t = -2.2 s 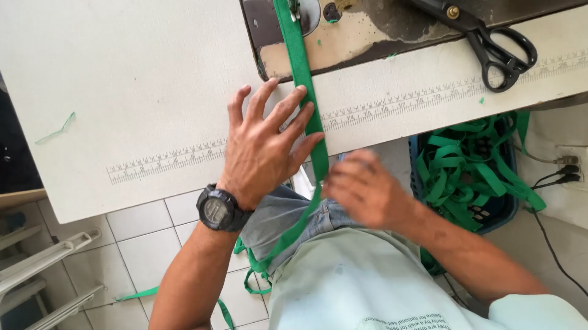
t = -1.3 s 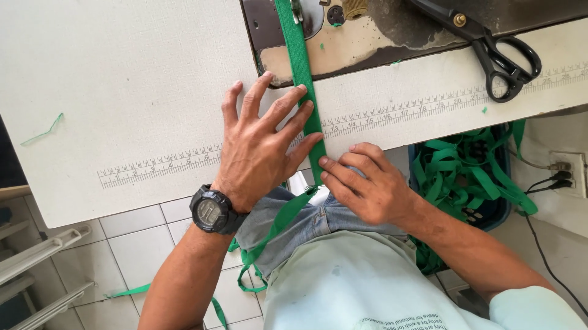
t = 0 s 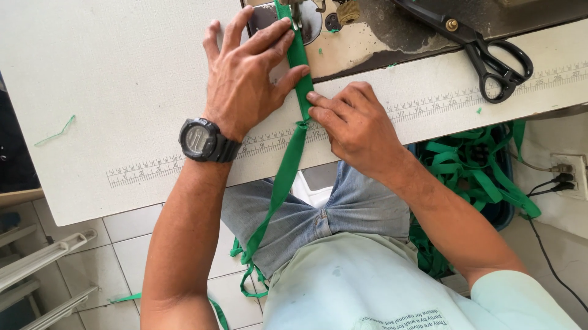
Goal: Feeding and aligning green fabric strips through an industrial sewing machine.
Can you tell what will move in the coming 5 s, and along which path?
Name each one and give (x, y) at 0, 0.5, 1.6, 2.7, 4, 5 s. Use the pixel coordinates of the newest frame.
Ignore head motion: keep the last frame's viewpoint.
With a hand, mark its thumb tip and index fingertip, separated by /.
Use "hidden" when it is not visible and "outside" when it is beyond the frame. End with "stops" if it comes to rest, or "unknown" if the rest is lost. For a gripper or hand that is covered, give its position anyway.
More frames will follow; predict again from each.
long green fabric strip: (301, 128) (290, 135) (287, 143) (299, 165) (322, 154) (317, 161)
left hand: (307, 69)/(292, 32) (295, 84)/(298, 72) (295, 52)/(283, 29) (298, 69)/(296, 53) (303, 62)/(296, 34) (300, 58)/(290, 37)
right hand: (322, 108)/(313, 108) (302, 98)/(301, 80) (313, 127)/(312, 102) (289, 196)/(298, 240) (327, 174)/(309, 172) (322, 175)/(324, 169)

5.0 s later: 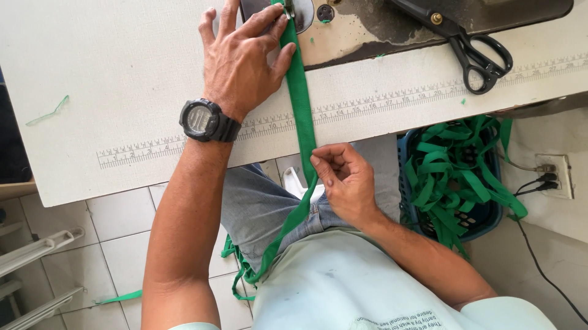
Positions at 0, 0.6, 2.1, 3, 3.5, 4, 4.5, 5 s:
long green fabric strip: (308, 147) (306, 166) (312, 151) (311, 154) (311, 142) (308, 145) (302, 141) (296, 134)
left hand: (293, 45)/(284, 26) (293, 61)/(282, 39) (307, 93)/(300, 70) (303, 78)/(291, 44) (296, 46)/(286, 12) (302, 76)/(294, 63) (301, 67)/(291, 50) (294, 49)/(288, 32)
right hand: (312, 161)/(314, 155) (300, 192)/(302, 191) (331, 222)/(320, 216) (325, 201)/(315, 200) (330, 172)/(314, 174) (317, 141)/(305, 141) (308, 112)/(300, 110) (304, 85)/(293, 79)

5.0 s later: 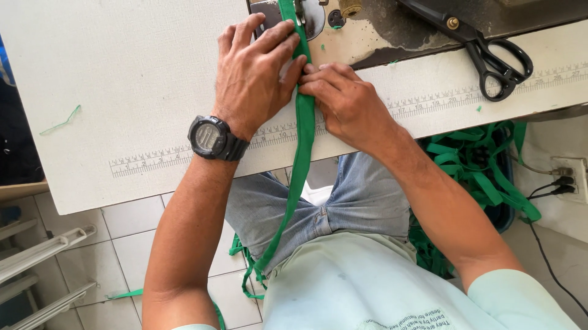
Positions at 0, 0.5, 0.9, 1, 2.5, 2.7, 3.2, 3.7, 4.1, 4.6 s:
long green fabric strip: (305, 142) (297, 147) (298, 147) (299, 151) (319, 154) (326, 148) (317, 152) (309, 157) (309, 185) (363, 175)
left hand: (304, 56)/(297, 38) (291, 26)/(288, 11) (305, 224)/(268, 177) (298, 223)/(290, 210) (300, 52)/(298, 33) (302, 53)/(297, 36) (299, 45)/(295, 22) (310, 195)/(291, 197) (366, 252)/(374, 241) (323, 224)/(321, 218)
right hand: (313, 92)/(302, 87) (304, 67)/(295, 59) (324, 121)/(323, 95) (326, 136)/(325, 127) (322, 112)/(311, 114) (326, 111)/(313, 113) (319, 102)/(311, 106) (345, 196)/(335, 174) (392, 200)/(357, 177) (363, 216)/(405, 168)

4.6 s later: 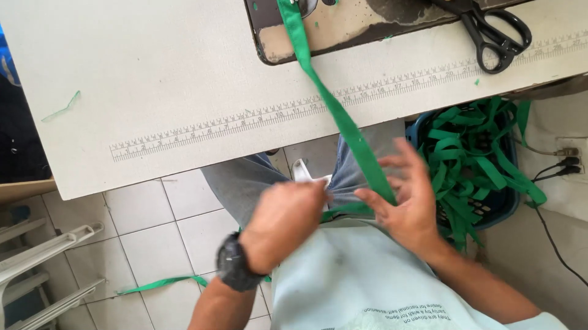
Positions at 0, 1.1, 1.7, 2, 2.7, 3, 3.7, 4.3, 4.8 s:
long green fabric strip: (360, 151) (319, 161) (320, 145) (321, 142) (319, 132) (317, 121) (316, 118) (314, 118) (304, 118)
left hand: (322, 201)/(319, 196) (318, 97)/(305, 64) (321, 100)/(305, 67) (321, 96)/(305, 62) (314, 69)/(300, 31) (310, 47)/(290, 6) (307, 41)/(295, 30) (300, 31)/(292, 18) (285, 7)/outside
right hand: (361, 192)/(402, 142) (340, 201)/(329, 191) (336, 197)/(325, 192) (337, 192)/(326, 186) (329, 170)/(322, 160) (326, 150)/(316, 142) (316, 101)/(303, 98) (309, 66)/(294, 62) (294, 46)/(285, 37)

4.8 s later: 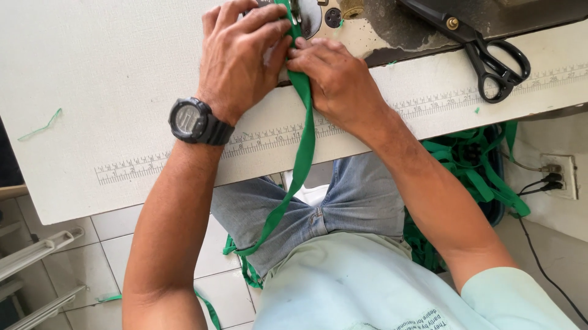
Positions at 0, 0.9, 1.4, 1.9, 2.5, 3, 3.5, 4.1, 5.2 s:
long green fabric strip: (306, 147) (313, 185) (340, 175) (323, 180) (322, 162) (315, 156) (312, 158) (299, 153) (399, 154)
left hand: (290, 35)/(291, 25) (273, 101)/(290, 80) (320, 114)/(304, 81) (314, 119)/(311, 89) (316, 108)/(309, 81) (316, 100)/(309, 74) (309, 82)/(303, 59) (298, 53)/(297, 44) (377, 227)/(378, 205)
right hand: (297, 72)/(287, 63) (301, 210)/(292, 208) (342, 209)/(352, 189) (341, 214)/(330, 210) (339, 202)/(327, 200) (324, 170)/(314, 166) (312, 133)/(304, 128) (305, 91)/(296, 84) (395, 176)/(422, 159)

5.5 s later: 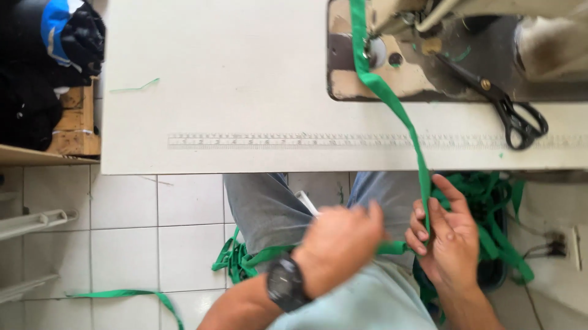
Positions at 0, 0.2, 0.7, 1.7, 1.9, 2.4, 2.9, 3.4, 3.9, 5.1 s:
long green fabric strip: (424, 179) (393, 177) (372, 175) (379, 165) (379, 160) (373, 151) (374, 154) (365, 150) (347, 147) (371, 161)
left hand: (390, 237)/(373, 203) (367, 161)/(357, 136) (380, 138)/(375, 112) (382, 128)/(382, 104) (381, 124)/(381, 96) (378, 117)/(377, 89) (377, 103)/(375, 75) (376, 81)/(373, 58) (370, 55)/(366, 37) (373, 129)/(380, 114)
right hand: (431, 201)/(436, 178) (400, 208)/(403, 200) (367, 222)/(379, 199) (382, 206)/(377, 200) (388, 196)/(378, 192) (384, 169)/(373, 167) (379, 137)/(372, 138) (377, 109)/(372, 106) (376, 84)/(368, 81) (380, 127)/(382, 120)

